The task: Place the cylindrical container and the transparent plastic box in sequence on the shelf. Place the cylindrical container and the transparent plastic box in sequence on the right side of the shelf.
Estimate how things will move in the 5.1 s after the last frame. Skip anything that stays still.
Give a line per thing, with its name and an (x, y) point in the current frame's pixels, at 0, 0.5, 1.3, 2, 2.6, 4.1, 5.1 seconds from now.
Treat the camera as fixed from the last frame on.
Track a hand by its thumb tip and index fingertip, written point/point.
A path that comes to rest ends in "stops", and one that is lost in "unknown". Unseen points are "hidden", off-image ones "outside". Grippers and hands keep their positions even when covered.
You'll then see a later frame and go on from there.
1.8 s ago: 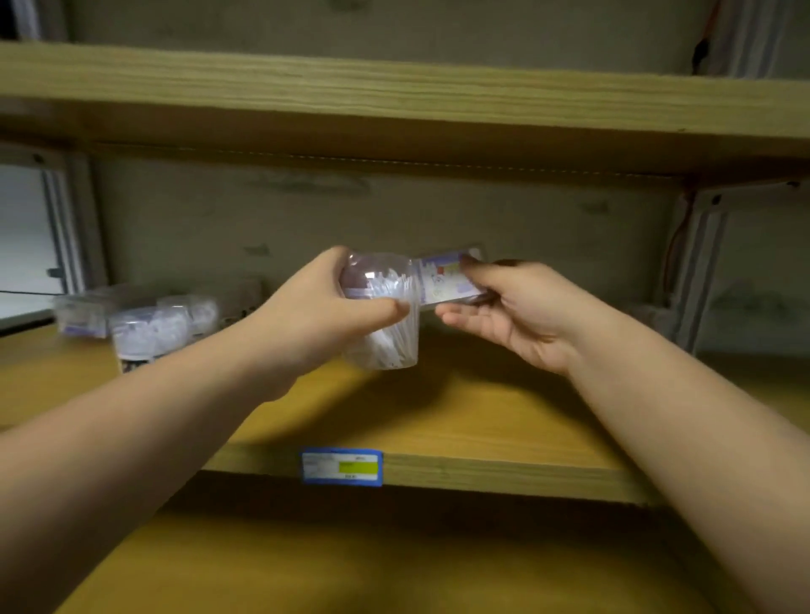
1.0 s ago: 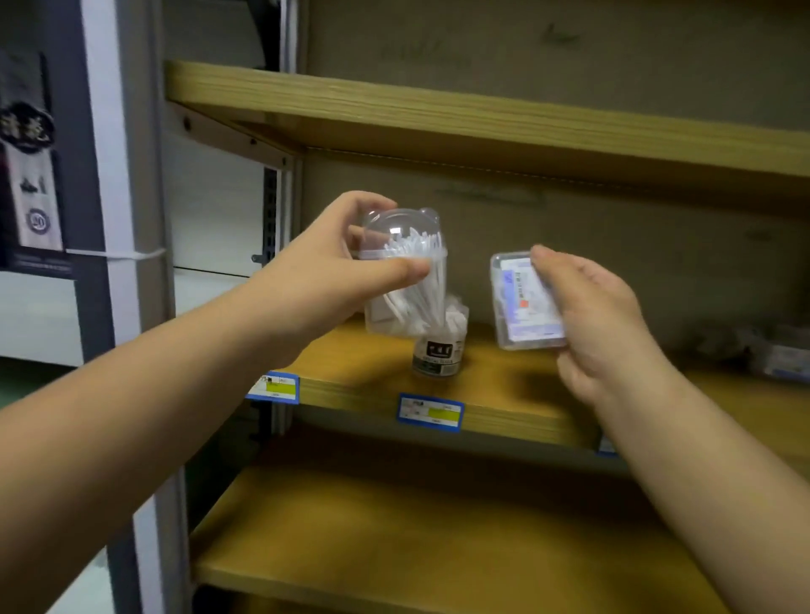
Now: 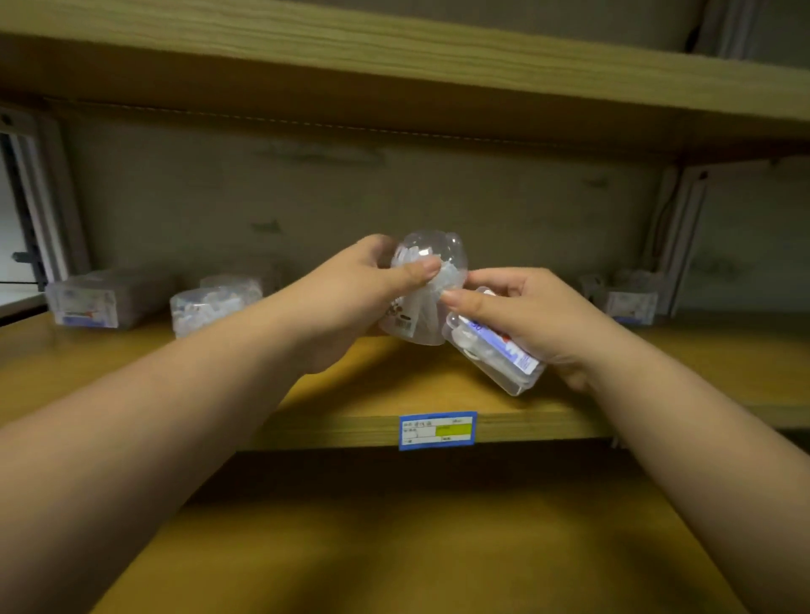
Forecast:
clear cylindrical floss pick container with yellow-white label: (424, 286) (429, 270) (429, 298) stops
flat transparent plastic box with purple label: (494, 348) (495, 301) (483, 317) (456, 277) outside hidden hidden
left hand: (439, 264)/(425, 260) (455, 258)/(429, 249) (449, 281)/(421, 266) (419, 270)/(426, 251) outside (134, 182)/(146, 133) (608, 275)/(579, 265)
right hand: (444, 299)/(441, 289) (448, 263)/(453, 267) (442, 290)/(446, 267) (417, 232)/(428, 201) outside (127, 162)/(142, 107) (620, 318)/(608, 288)

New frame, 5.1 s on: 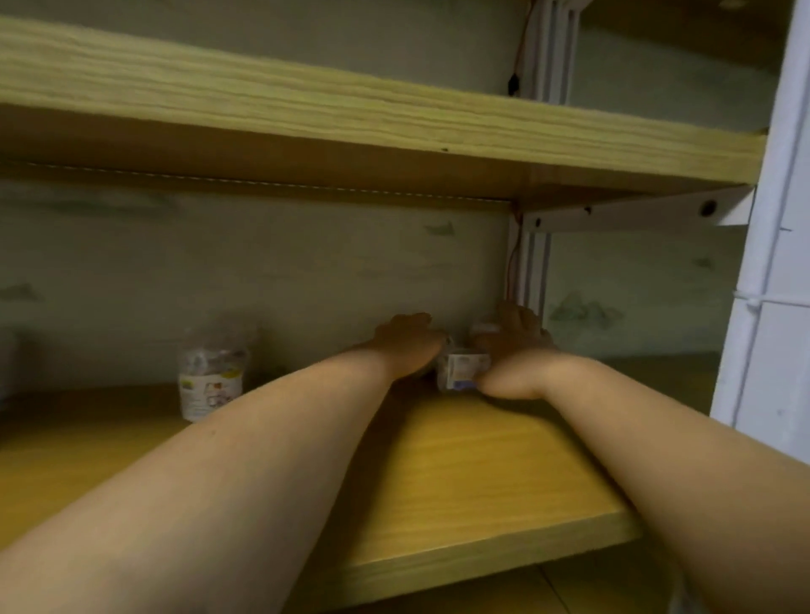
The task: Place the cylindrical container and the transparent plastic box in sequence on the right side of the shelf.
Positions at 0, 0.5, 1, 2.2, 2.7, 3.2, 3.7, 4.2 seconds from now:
clear cylindrical container with dark cartoon label: (353, 364) (409, 349) (288, 340) (169, 414) (177, 410) stops
flat transparent plastic box with purple label: (464, 370) (472, 350) (410, 337) (235, 420) outside outside outside outside
left hand: (451, 333)/(433, 320) (420, 323)/(413, 338) (277, 304)/(329, 312) (163, 430)/(179, 364) outside/(9, 285) outside outside outside
right hand: (467, 384)/(460, 346) (460, 327)/(476, 334) (424, 314)/(440, 282) (224, 411)/(235, 384) (94, 375)/(60, 320) outside outside outside

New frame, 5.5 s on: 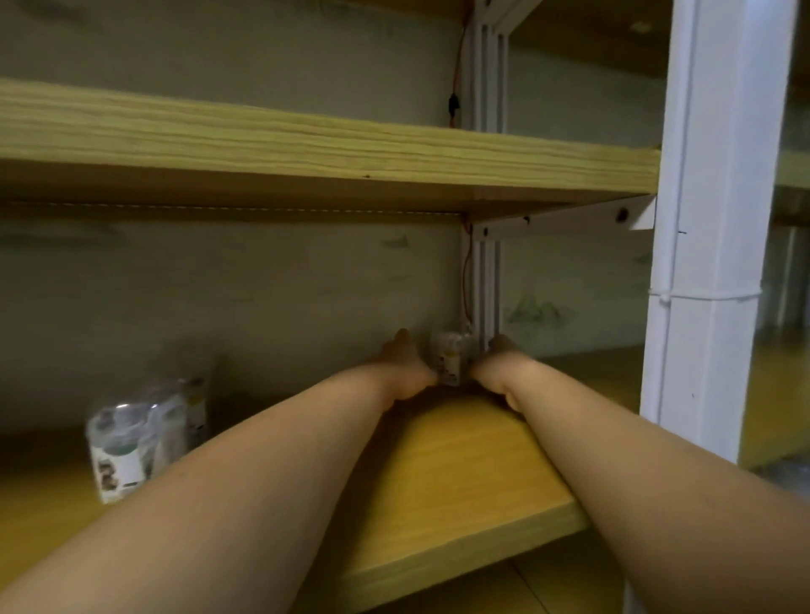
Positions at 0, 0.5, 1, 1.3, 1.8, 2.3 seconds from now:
clear cylindrical floss pick container with yellow-white label: (452, 357) (440, 350) (361, 325) (219, 355) (60, 485) (67, 506)
left hand: (455, 376)/(420, 344) (419, 359)/(425, 362) (353, 334)/(337, 330) (205, 378)/(207, 345) (10, 542)/(20, 477) (25, 559)/(53, 476)
right hand: (473, 371)/(484, 357) (444, 348)/(453, 347) (374, 347)/(367, 333) (238, 387)/(228, 361) (102, 515)/(92, 474) (88, 545)/(126, 489)

